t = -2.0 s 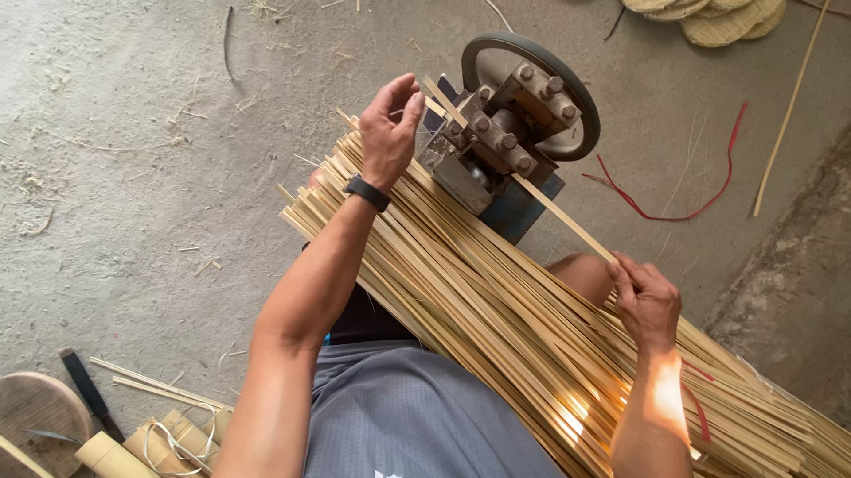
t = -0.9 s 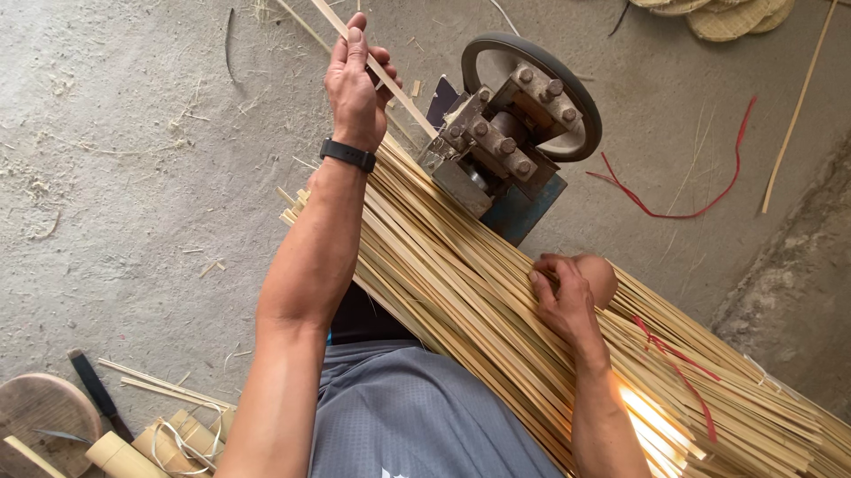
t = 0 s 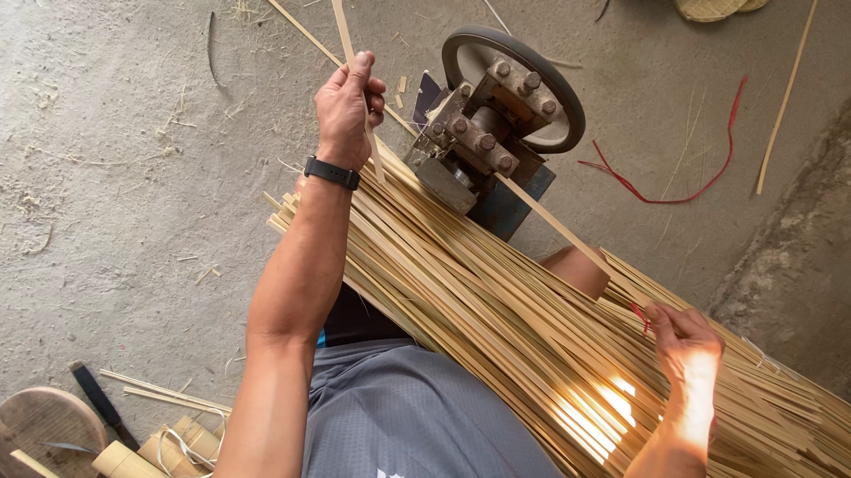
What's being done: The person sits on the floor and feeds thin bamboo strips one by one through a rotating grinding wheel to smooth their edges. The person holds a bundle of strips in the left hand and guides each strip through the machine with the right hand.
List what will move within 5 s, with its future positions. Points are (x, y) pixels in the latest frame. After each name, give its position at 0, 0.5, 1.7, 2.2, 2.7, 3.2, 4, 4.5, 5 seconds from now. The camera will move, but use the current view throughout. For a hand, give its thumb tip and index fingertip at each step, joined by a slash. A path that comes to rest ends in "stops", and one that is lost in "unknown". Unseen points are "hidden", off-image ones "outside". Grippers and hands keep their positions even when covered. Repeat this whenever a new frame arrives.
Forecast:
bunch of thin pale bamboo strips: hidden hidden (302, 46) (362, 90) (375, 86) (341, 80) (379, 88) (375, 95) (353, 92)
thin bamboo strip: (592, 255) (567, 222) hidden hidden hidden hidden hidden hidden hidden
thin bamboo strip: hidden hidden (561, 194) (504, 191) (397, 84) hidden hidden hidden hidden
thin bamboo strip: hidden hidden hidden hidden hidden (598, 261) (431, 115) (394, 77) hidden
left hand: (362, 56)/(373, 63) (390, 52)/(390, 54) (291, 23)/(291, 1) (371, 53)/(376, 52) (366, 33)/(384, 41) (304, 29)/(327, 20) (390, 45)/(386, 34) (356, 23)/(371, 27) (351, 44)/(360, 61)
right hand: (649, 309)/(656, 302) (610, 264)/(620, 247) (633, 277)/(639, 270) (569, 258)/(578, 239) (566, 282)/(568, 278) (651, 313)/(654, 302) (507, 259)/(517, 242) (537, 302)/(541, 291) (667, 318)/(670, 313)

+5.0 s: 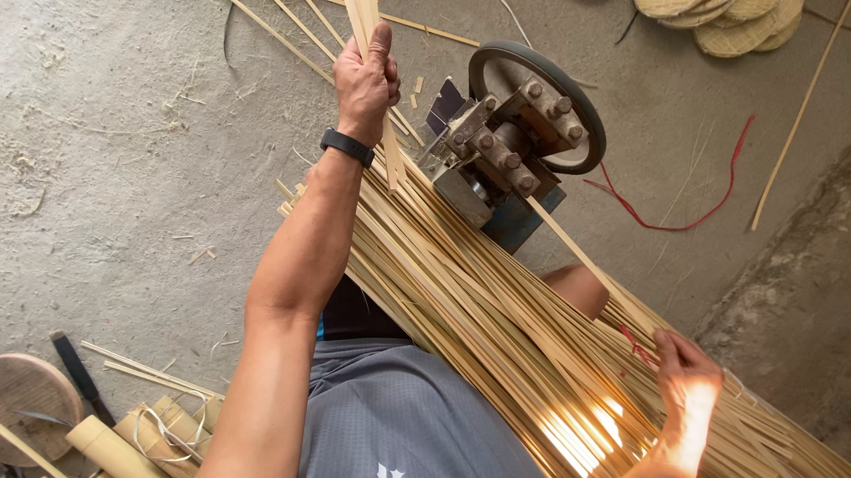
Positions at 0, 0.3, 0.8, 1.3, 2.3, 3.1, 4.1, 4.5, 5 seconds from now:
bunch of thin pale bamboo strips: (376, 80) (393, 85) (402, 86) (379, 78) (391, 84) (379, 79) (397, 77) (380, 77) (372, 75)
thin bamboo strip: (601, 276) (541, 211) (453, 107) hidden hidden hidden hidden hidden hidden
thin bamboo strip: hidden hidden hidden (600, 276) (434, 82) hidden hidden hidden hidden
thin bamboo strip: hidden hidden hidden hidden hidden (607, 281) (424, 78) hidden hidden
left hand: (381, 31)/(386, 48) (418, 55)/(407, 43) (413, 32)/(419, 39) (345, 5)/(364, 14) (403, 22)/(406, 31) (387, 32)/(391, 39) (406, 36)/(414, 32) (360, 6)/(377, 19) (379, 18)/(380, 19)
right hand: (661, 336)/(663, 331) (597, 280)/(604, 266) (563, 300)/(560, 294) (655, 327)/(652, 324) (542, 312)/(550, 300) (674, 348)/(665, 371) (579, 311)/(574, 307) (542, 324)/(551, 312) (684, 382)/(688, 388)

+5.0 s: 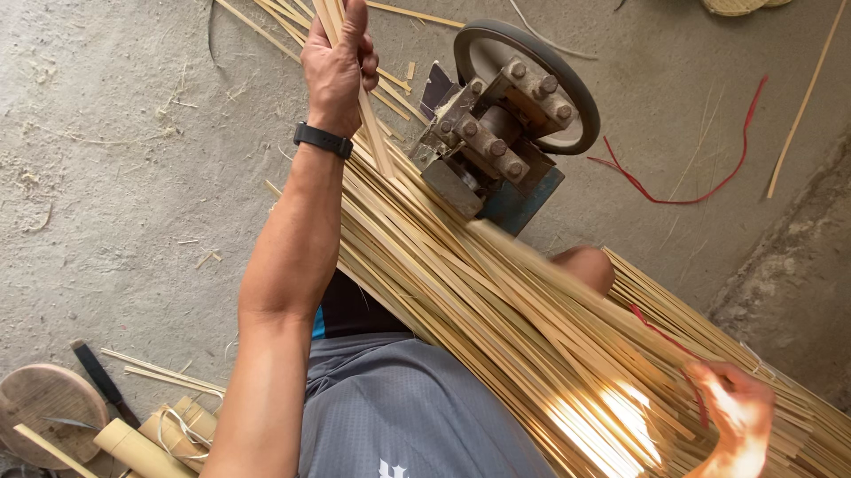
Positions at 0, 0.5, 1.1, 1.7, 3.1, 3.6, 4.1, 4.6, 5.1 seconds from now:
bunch of thin pale bamboo strips: (354, 73) (369, 71) (378, 73) (367, 72) (374, 63) (360, 68) (348, 67) (351, 65) (377, 73)
thin bamboo strip: (605, 308) (591, 252) (424, 87) (399, 71) hidden hidden hidden hidden hidden
thin bamboo strip: hidden hidden hidden hidden (433, 105) (398, 69) hidden hidden hidden
thin bamboo strip: hidden hidden hidden hidden hidden hidden hidden (598, 262) (519, 185)
left hand: (355, 14)/(358, 16) (393, 41)/(375, 12) (390, 28)/(395, 16) (360, 9)/(374, 18) (388, 24)/(391, 21) (368, 17)/(373, 20) (319, 0)/outside (368, 29)/(368, 28) (391, 26)/(392, 27)
right hand: (697, 363)/(701, 369) (641, 319)/(661, 306) (593, 283)/(600, 278) (585, 299)/(585, 293) (565, 199)/(572, 188) (595, 266)/(609, 257) (554, 298)/(559, 293) (659, 321)/(665, 315) (546, 283)/(562, 265)

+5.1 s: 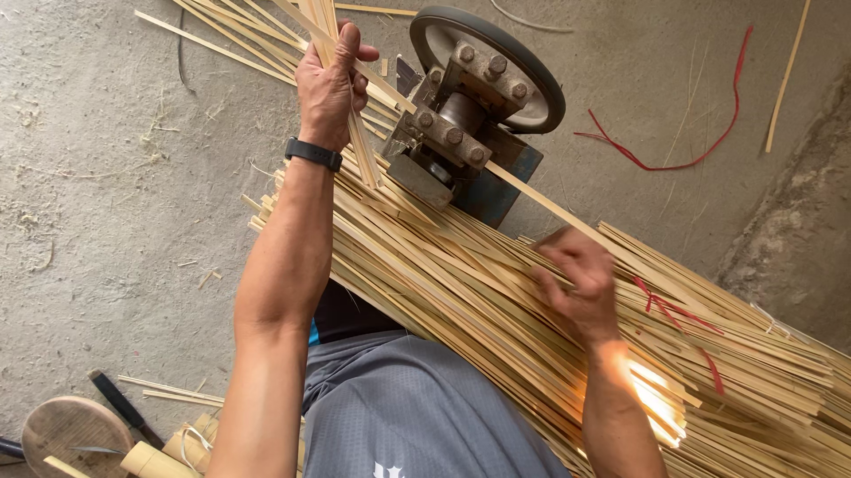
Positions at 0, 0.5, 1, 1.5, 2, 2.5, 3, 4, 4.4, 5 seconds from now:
bunch of thin pale bamboo strips: (342, 80) (331, 78) (311, 77) (338, 83) (337, 81) (329, 79) (317, 72) (339, 77) (312, 72) (315, 73)
thin bamboo strip: (499, 173) (367, 74) hidden hidden hidden hidden hidden hidden hidden hidden
thin bamboo strip: hidden (585, 236) (522, 186) (385, 88) (365, 74) hidden hidden hidden hidden hidden
thin bamboo strip: hidden hidden hidden hidden (499, 283) (560, 273) (618, 252) (374, 74) hidden hidden
thin bamboo strip: hidden hidden hidden hidden hidden hidden hidden (563, 267) (596, 281) (592, 243)
left hand: (347, 32)/(352, 32) (330, 26)/(334, 35) (295, 22)/(308, 33) (337, 30)/(346, 28) (340, 31)/(342, 22) (307, 9)/(322, 23) (306, 25)/(318, 32) (345, 34)/(345, 22) (285, 9)/(298, 24) (334, 44)/(321, 24)
right hand: (538, 268)/(552, 248) (625, 265)/(628, 260) (568, 231)/(578, 216) (522, 263)/(521, 260) (513, 293)/(510, 287) (585, 304)/(585, 294) (670, 309)/(680, 306) (597, 287)/(602, 274) (665, 306)/(670, 302) (673, 288)/(675, 288)

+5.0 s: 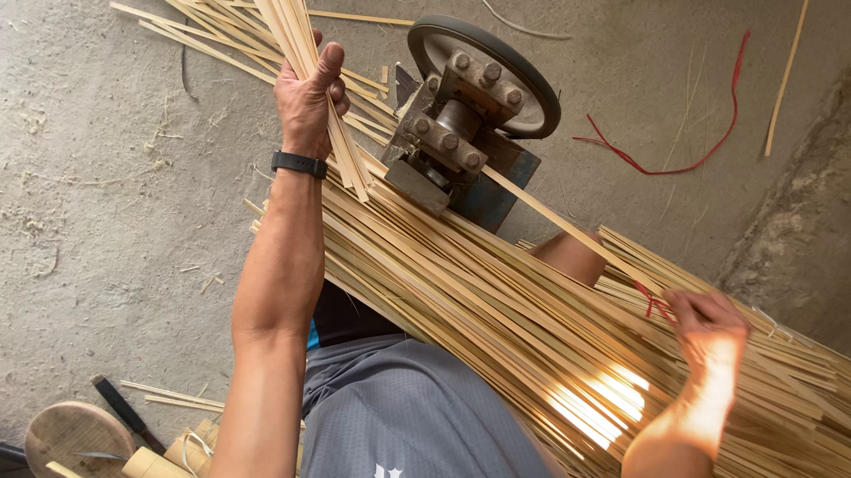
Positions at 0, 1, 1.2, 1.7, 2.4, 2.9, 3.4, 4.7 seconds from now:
bunch of thin pale bamboo strips: (314, 82) (320, 87) (309, 85) (326, 85) (334, 89) (301, 89) (297, 87) (338, 91)
thin bamboo strip: (592, 246) (367, 82) hidden hidden hidden hidden hidden hidden
thin bamboo strip: hidden (596, 276) (601, 250) (538, 203) (370, 85) hidden hidden hidden
thin bamboo strip: hidden hidden hidden hidden hidden (573, 285) (631, 271) (367, 87)
left hand: (332, 54)/(319, 34) (317, 38)/(322, 28) (290, 30)/(303, 40) (339, 58)/(330, 47) (336, 55)/(333, 48) (277, 41)/(277, 48) (300, 56)/(297, 54) (354, 59)/(347, 59)
right hand: (674, 291)/(675, 291) (652, 297)/(654, 290) (688, 305)/(691, 298) (594, 249)/(600, 232) (530, 267)/(533, 257) (600, 298)/(597, 291) (738, 349)/(747, 351) (552, 285)/(554, 278)

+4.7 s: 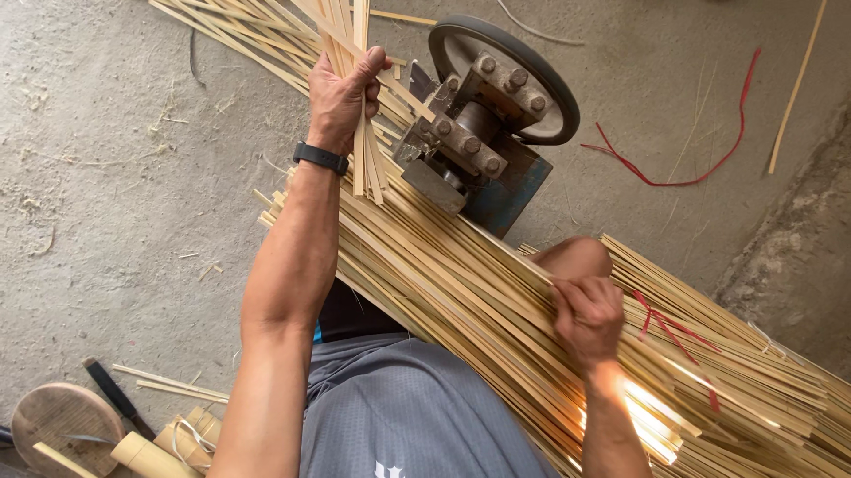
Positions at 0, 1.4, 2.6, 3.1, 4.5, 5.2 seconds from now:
bunch of thin pale bamboo strips: (356, 82) (355, 80) (335, 73) (343, 71) (145, 239) (169, 301)
thin bamboo strip: (565, 287) (407, 95) hidden hidden hidden hidden
thin bamboo strip: hidden hidden (611, 265) (602, 251) hidden hidden
left hand: (375, 51)/(367, 50) (369, 43)/(363, 36) (352, 44)/(339, 38) (367, 59)/(363, 46) (167, 228)/(156, 229) (237, 315)/(219, 324)
right hand: (555, 289)/(557, 282) (543, 261)/(542, 255) (719, 341)/(735, 386) (693, 313)/(690, 327) (554, 286)/(556, 280) (566, 253)/(570, 256)

